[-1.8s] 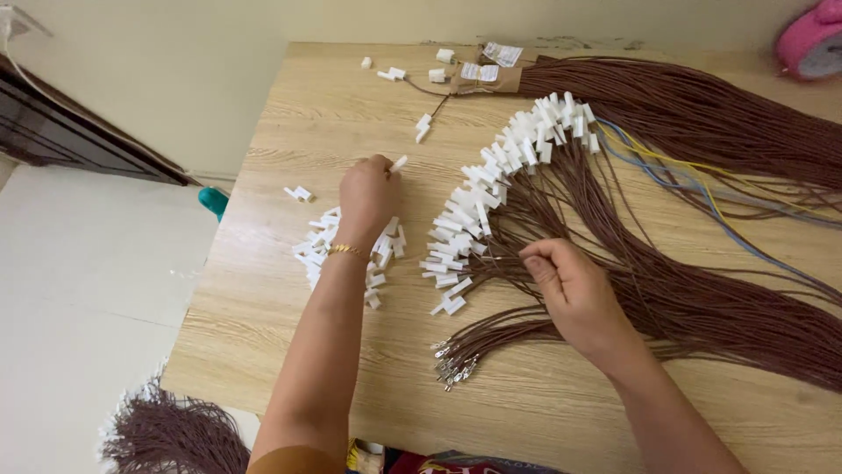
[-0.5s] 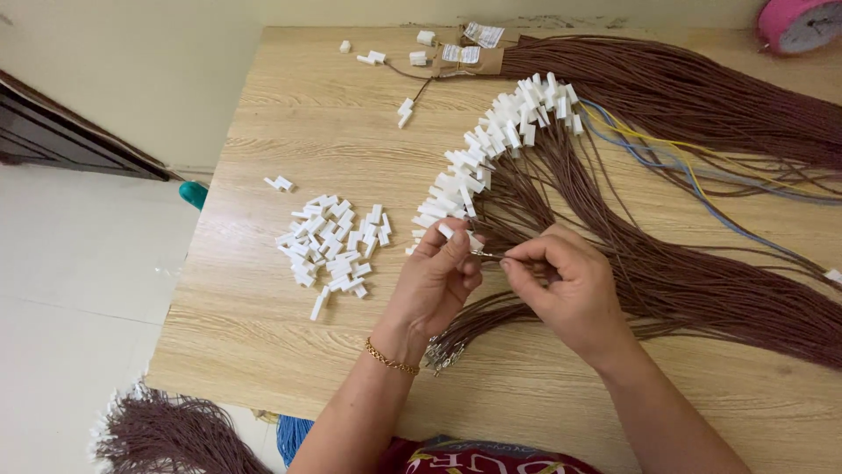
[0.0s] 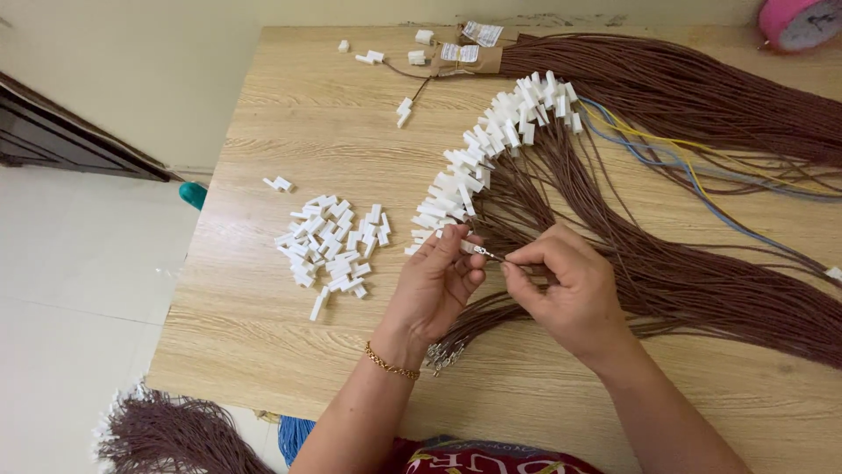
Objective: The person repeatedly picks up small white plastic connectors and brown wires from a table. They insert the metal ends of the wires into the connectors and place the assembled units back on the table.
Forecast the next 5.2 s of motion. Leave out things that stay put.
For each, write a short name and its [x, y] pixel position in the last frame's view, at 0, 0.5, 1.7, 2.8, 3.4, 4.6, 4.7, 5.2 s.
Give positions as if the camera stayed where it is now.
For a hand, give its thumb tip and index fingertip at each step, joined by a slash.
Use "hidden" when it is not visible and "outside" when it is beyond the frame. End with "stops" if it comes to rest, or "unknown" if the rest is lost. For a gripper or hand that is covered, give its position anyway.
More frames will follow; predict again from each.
white plastic connector: [278, 183] [278, 183] [280, 174] [430, 290] [431, 304] [450, 307] [449, 303] [451, 313]
left hand: [446, 227]/[465, 232] [458, 235]/[463, 236] [301, 174]/[269, 169] [438, 280]/[431, 250] [431, 280]/[429, 270] [427, 267]/[448, 272] [424, 266]/[444, 272] [441, 268]/[444, 285]
right hand: [506, 270]/[514, 261] [503, 271]/[512, 260] [468, 320]/[464, 291] [487, 287]/[484, 282] [497, 294]/[496, 286] [492, 291]/[501, 292] [492, 288]/[500, 287] [482, 297]/[488, 295]

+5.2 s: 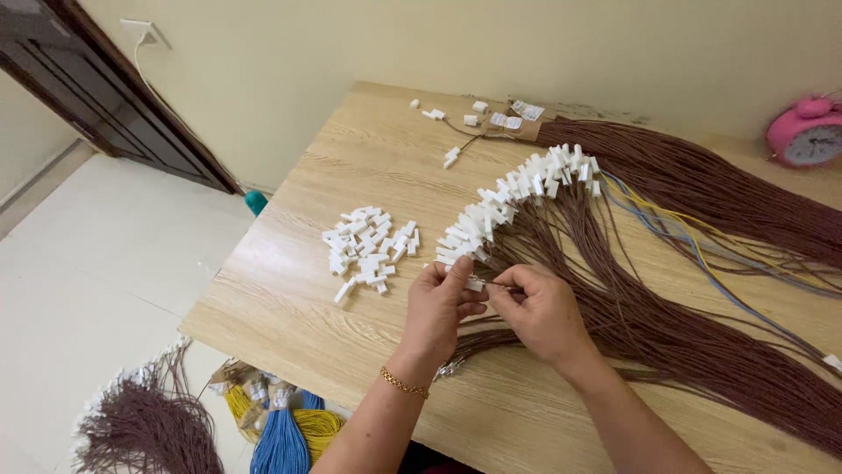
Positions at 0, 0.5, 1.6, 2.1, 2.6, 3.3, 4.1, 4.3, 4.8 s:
white plastic connector: [467, 278] [481, 263] hidden hidden hidden hidden hidden hidden hidden
white plastic connector: hidden hidden [408, 223] [452, 266] [459, 253] [462, 268] [457, 273] [461, 277] [473, 282]
brown wire with metal terminal: [491, 284] [500, 268] hidden hidden hidden hidden hidden hidden hidden
brown wire with metal terminal: hidden hidden [498, 262] [494, 263] [491, 268] [499, 270] [491, 278] [485, 279] [492, 281]
left hand: [462, 258]/[460, 278] [479, 243]/[474, 256] [419, 224]/[407, 214] [437, 249]/[458, 246] [453, 256]/[455, 252] [455, 275]/[456, 256] [452, 268]/[451, 256] [460, 273]/[458, 263] [469, 276]/[467, 269]
right hand: [492, 288]/[497, 290] [507, 266]/[504, 266] [505, 274]/[502, 267] [499, 273]/[497, 265] [500, 276]/[502, 275] [506, 276]/[507, 275] [495, 285]/[502, 279] [487, 285]/[494, 279] [495, 285]/[498, 283]

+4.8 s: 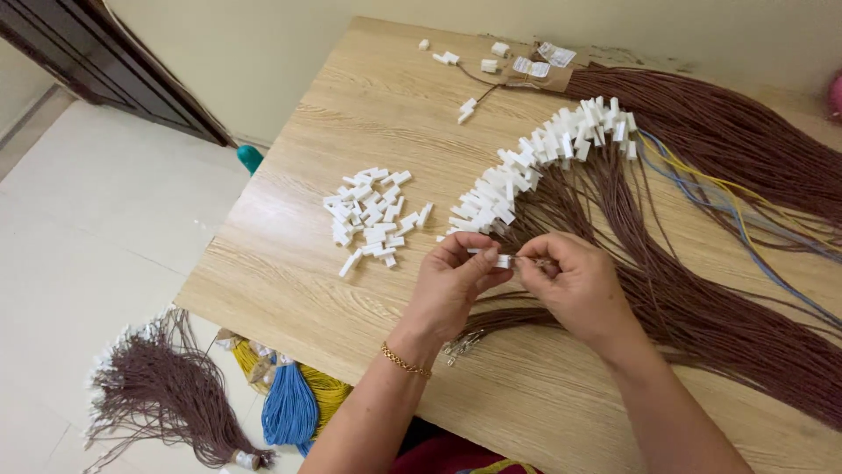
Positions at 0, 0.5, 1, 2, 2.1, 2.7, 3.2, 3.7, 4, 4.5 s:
white plastic connector: [424, 215] [424, 215] [424, 215] [468, 209] [476, 218] [487, 233] stops
left hand: [490, 253]/[487, 245] [487, 246]/[486, 222] [495, 252]/[493, 238] [461, 219]/[470, 204] [467, 220]/[475, 208] [476, 227]/[490, 228] [479, 229]/[490, 232] [491, 235]/[494, 236] stops
right hand: [520, 264]/[523, 261] [520, 261]/[522, 261] [518, 264]/[523, 266] [520, 251]/[520, 245] [517, 254]/[517, 246] [516, 253]/[517, 252] [519, 256]/[524, 253] [517, 255]/[523, 248] [516, 254]/[523, 250] [510, 254]/[516, 250]

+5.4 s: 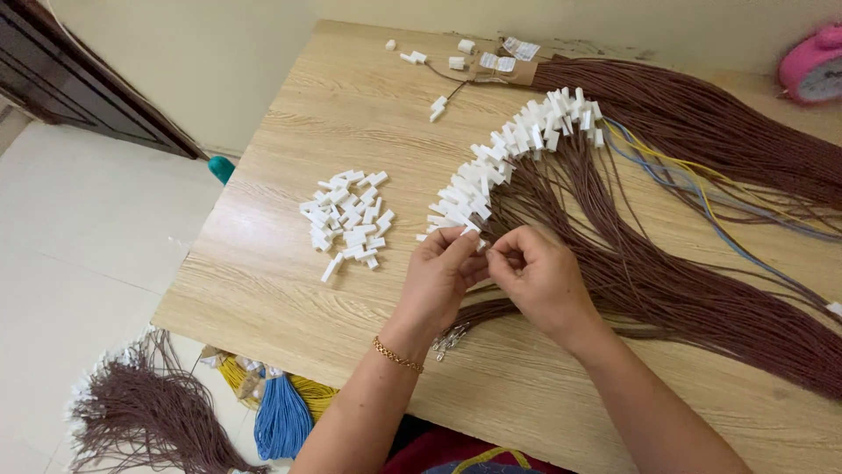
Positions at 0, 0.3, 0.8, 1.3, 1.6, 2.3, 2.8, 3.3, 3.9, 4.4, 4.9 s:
white plastic connector: [474, 237] [456, 228] [471, 232] [474, 232] [475, 233] [478, 233] [487, 213] hidden hidden hidden hidden
brown wire with metal terminal: [488, 248] [499, 254] [498, 248] [496, 250] [499, 249] [496, 245] [519, 219] hidden hidden hidden hidden
brown wire with metal terminal: hidden hidden hidden hidden hidden hidden hidden [468, 293] [502, 247] stops
left hand: [470, 233]/[471, 233] [446, 221]/[458, 228] [460, 224]/[466, 228] [464, 226]/[470, 229] [466, 226]/[471, 228] [475, 235]/[474, 234] [461, 223]/[441, 202] [397, 223]/[388, 217] [459, 254]/[466, 232] [456, 242]/[469, 234] [448, 235]/[467, 242]
right hand: [491, 258]/[499, 254] [504, 262]/[511, 264] [502, 259]/[511, 255] [500, 258]/[509, 255] [504, 256]/[512, 255] [499, 253]/[507, 249] [521, 228]/[524, 222] [474, 298]/[477, 292] [507, 257]/[507, 253] [505, 253]/[502, 247] [507, 253]/[506, 253]

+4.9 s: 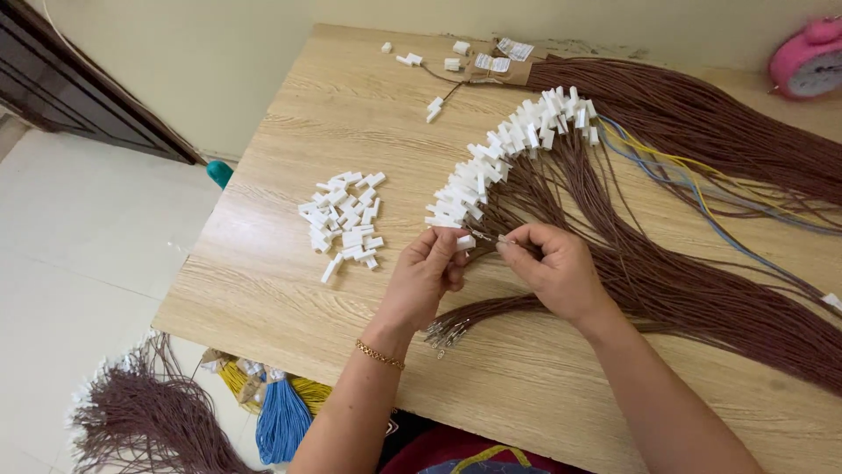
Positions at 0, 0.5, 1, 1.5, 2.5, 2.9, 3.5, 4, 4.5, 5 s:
white plastic connector: [464, 242] [463, 246] [466, 255] [471, 260] hidden hidden hidden hidden hidden hidden
white plastic connector: [331, 267] [331, 267] [331, 267] [331, 267] [335, 268] [378, 251] [456, 255] [460, 256] [465, 258] [468, 259]
brown wire with metal terminal: [497, 240] [495, 250] [498, 261] [496, 265] [523, 227] hidden hidden hidden hidden hidden
left hand: [446, 231]/[465, 238] [444, 225]/[465, 240] [458, 234]/[468, 251] [477, 246]/[475, 265] [349, 273]/[327, 262] [378, 256]/[377, 239] [452, 255]/[456, 242] [453, 254]/[461, 235] [460, 254]/[466, 232] [465, 254]/[468, 231]
right hand: [505, 248]/[503, 248] [501, 257]/[505, 260] [505, 271]/[510, 264] [504, 271]/[505, 265] [519, 232]/[530, 216] [498, 265]/[491, 260] [501, 260]/[502, 255] [500, 269]/[504, 262] [495, 270]/[501, 261] [489, 271]/[492, 266]

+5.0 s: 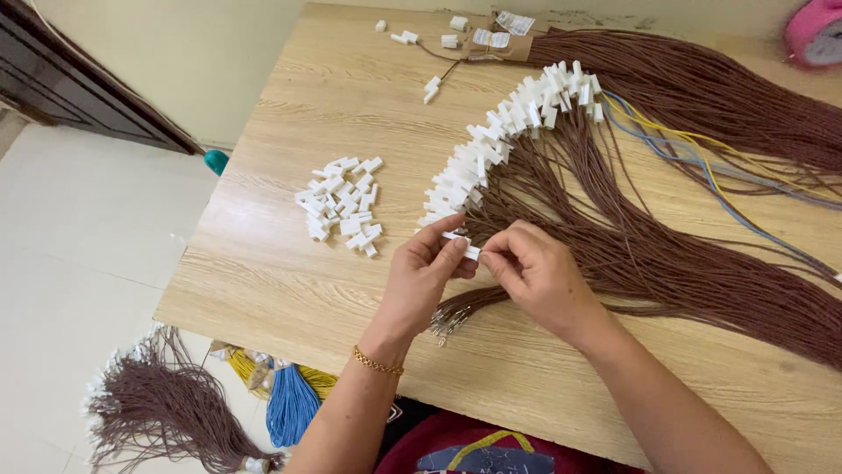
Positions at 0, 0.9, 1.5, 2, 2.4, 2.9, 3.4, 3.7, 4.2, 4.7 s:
white plastic connector: hidden [358, 228] [436, 225] [459, 236] [460, 239] [462, 223] stops
brown wire with metal terminal: hidden [477, 276] [487, 233] [481, 235] [485, 235] [500, 233] [495, 245] [493, 242] [495, 241] [488, 235]
left hand: [461, 241]/[464, 217] [373, 228]/[366, 223] [424, 218]/[436, 211] [453, 230]/[451, 227] [457, 233]/[461, 231] [451, 226]/[463, 209] [439, 216]/[449, 215] [442, 220]/[448, 221] [448, 222]/[452, 221] [453, 223]/[459, 222]
right hand: [486, 259]/[489, 253] [473, 273]/[478, 274] [490, 245]/[494, 240] [487, 245]/[492, 241] [491, 245]/[490, 240] [507, 241]/[507, 240] [500, 253]/[505, 260] [500, 251]/[503, 255] [503, 248]/[505, 255] [495, 241]/[497, 241]

